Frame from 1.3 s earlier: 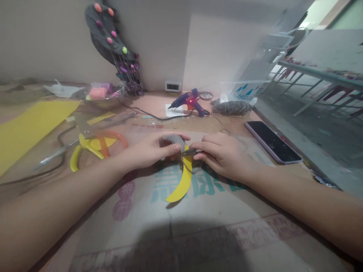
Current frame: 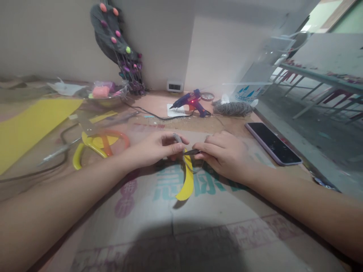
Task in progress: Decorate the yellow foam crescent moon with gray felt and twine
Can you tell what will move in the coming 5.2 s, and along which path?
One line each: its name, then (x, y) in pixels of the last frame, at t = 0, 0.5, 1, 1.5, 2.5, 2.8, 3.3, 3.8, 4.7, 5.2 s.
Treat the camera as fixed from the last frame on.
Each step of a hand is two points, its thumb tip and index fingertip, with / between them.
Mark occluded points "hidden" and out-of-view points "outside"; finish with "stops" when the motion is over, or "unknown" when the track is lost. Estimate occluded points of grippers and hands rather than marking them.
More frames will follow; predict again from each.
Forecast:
small metal thread snips: (193, 152) (196, 148) (194, 152) (194, 153) (196, 149) (196, 149) (196, 149) (197, 148) (194, 153) (199, 147)
left hand: (188, 146)/(188, 145) (188, 145)/(187, 147) (190, 146)/(184, 151) (187, 146)/(181, 152) (186, 141)/(181, 148) stops

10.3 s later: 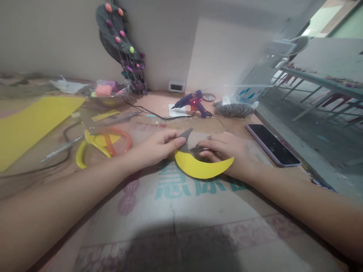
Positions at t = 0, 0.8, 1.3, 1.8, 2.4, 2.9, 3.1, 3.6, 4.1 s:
yellow foam crescent moon with gray tip: (192, 166) (191, 166) (191, 165) (196, 155) (194, 168) (194, 164) stops
small metal thread snips: (199, 150) (200, 148) (198, 149) (206, 138) (202, 150) (214, 136) (206, 138) (200, 145) (199, 147)
left hand: (188, 140)/(186, 148) (188, 140)/(181, 149) (188, 139)/(182, 149) (189, 147)/(185, 151) (189, 155)/(193, 155) (190, 150)/(190, 151) (190, 146)/(189, 150) stops
right hand: (200, 153)/(199, 148) (201, 151)/(199, 147) (201, 152)/(199, 147) (206, 142)/(203, 137) (192, 156)/(193, 157) (203, 139)/(205, 146) (202, 143)/(199, 140) (200, 151)/(194, 142) (199, 151)/(195, 145)

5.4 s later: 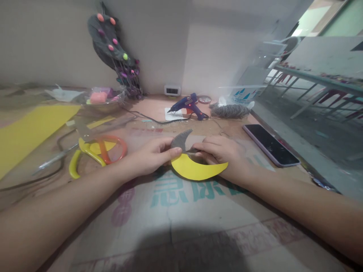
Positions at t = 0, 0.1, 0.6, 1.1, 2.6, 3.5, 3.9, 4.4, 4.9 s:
left hand: (184, 151)/(183, 156) (184, 151)/(183, 156) (185, 150)/(183, 156) (184, 151)/(181, 157) (185, 152)/(188, 153) (184, 152)/(189, 152) (185, 153)/(189, 152) (184, 151)/(189, 151) (182, 154)/(184, 156)

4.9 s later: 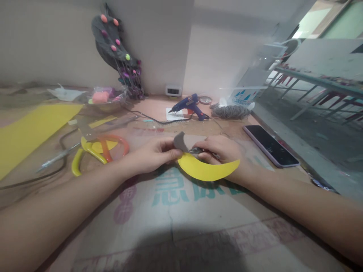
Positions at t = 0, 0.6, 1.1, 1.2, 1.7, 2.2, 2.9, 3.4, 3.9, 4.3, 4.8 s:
yellow foam crescent moon with gray tip: (195, 168) (195, 174) (194, 175) (194, 175) (194, 175) (192, 166) (189, 168) stops
left hand: (183, 154)/(185, 156) (184, 155)/(186, 158) (183, 156)/(184, 160) (183, 156)/(184, 160) (183, 157)/(185, 159) (182, 152)/(184, 155) (182, 153)/(190, 151) (185, 152)/(192, 151) (186, 153)/(188, 155) stops

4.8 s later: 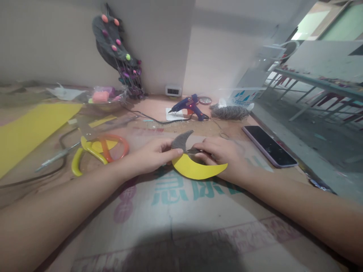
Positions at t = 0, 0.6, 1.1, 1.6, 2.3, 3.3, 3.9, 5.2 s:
yellow foam crescent moon with gray tip: (188, 167) (189, 167) (188, 167) (188, 167) (189, 167) (190, 167) (191, 160) (195, 160)
small metal thread snips: (194, 151) (194, 151) (193, 152) (193, 151) (195, 150) (196, 146) (204, 143) (204, 147)
left hand: (185, 152)/(189, 153) (186, 152)/(188, 156) (185, 152)/(187, 157) (185, 153)/(190, 154) (185, 152)/(188, 155) (185, 152)/(190, 153) (187, 150)/(185, 146) (186, 151)/(186, 141)
right hand: (196, 154)/(193, 151) (195, 155)/(192, 152) (196, 154)/(194, 151) (197, 153)/(194, 151) (196, 153)/(194, 150) (197, 151)/(193, 146) (197, 147)/(198, 147) (197, 147)/(192, 147)

